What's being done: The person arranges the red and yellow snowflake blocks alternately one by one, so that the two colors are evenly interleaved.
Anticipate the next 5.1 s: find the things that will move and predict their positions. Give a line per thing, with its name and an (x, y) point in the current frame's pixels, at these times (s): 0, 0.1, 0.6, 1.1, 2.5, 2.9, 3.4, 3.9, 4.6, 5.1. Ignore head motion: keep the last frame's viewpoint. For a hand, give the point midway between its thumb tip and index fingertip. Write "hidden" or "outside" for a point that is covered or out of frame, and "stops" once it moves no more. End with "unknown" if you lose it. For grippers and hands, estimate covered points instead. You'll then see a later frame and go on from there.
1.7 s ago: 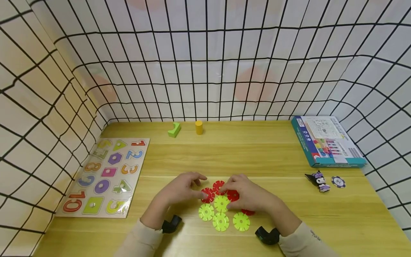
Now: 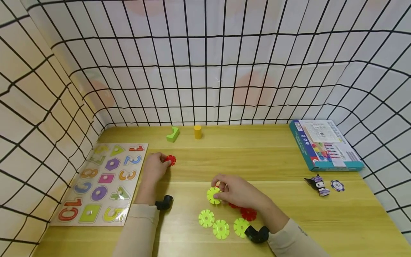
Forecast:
yellow snowflake block: (215, 196) (208, 188) (188, 163) (182, 159) stops
red snowflake block: (218, 193) (218, 193) (218, 193) hidden (217, 192) (221, 191) (222, 191) (220, 195) (196, 162) (195, 160)
left hand: (172, 159) (171, 160) (171, 159) (171, 158) (189, 157) stops
right hand: (215, 192) (210, 185) (191, 160) (186, 157) (212, 195) (221, 193) (223, 194) (220, 192) (199, 159) (199, 157)

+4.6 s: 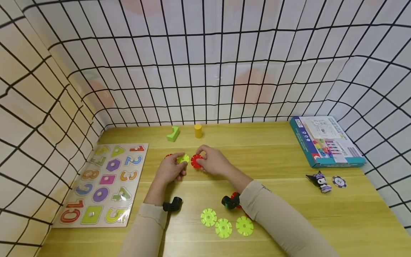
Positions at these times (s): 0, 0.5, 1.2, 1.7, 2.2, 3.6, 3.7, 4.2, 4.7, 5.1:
yellow snowflake block: (209, 218) (209, 218) (209, 218) (209, 218) (208, 217) (209, 169) (209, 165) (208, 158) stops
left hand: (189, 158) (189, 157) (189, 157) (196, 158) (199, 158) stops
right hand: (199, 158) (200, 156) (199, 153) (204, 179) (208, 218) (212, 166) (212, 161) (212, 156) (213, 156) (217, 156)

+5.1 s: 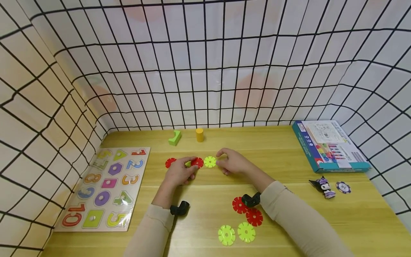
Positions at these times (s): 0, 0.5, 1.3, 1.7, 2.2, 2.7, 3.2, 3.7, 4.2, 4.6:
red snowflake block: (240, 205) (240, 205) (240, 204) (241, 200) (228, 168) (223, 163) stops
left hand: (201, 162) (214, 160) (215, 161) (215, 160) (215, 160) (216, 161) (216, 161) (218, 161) (227, 163) (227, 162)
right hand: (219, 160) (234, 189) (242, 204) (242, 194) (232, 165) (228, 159) (229, 159) (234, 172) (231, 226) (227, 234)

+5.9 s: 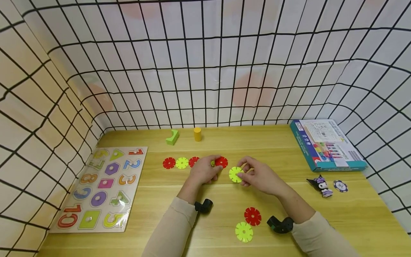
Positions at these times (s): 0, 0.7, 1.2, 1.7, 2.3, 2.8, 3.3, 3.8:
yellow snowflake block: (236, 174) (234, 161) stops
red snowflake block: (252, 216) (252, 216) (252, 216) (252, 216) (253, 217) (253, 216) (252, 199) (249, 163)
left hand: (225, 162) (225, 162) (225, 162) (229, 162) (240, 162) stops
right hand: (240, 171) (238, 158) (239, 159) (244, 168) (253, 213) (253, 215) (253, 194) (252, 160)

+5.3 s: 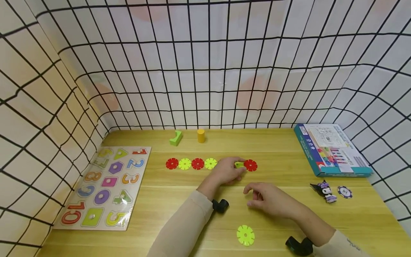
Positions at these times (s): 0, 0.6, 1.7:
yellow snowflake block: (245, 235) (246, 234) (263, 172)
right hand: (248, 198) (246, 234) (267, 168)

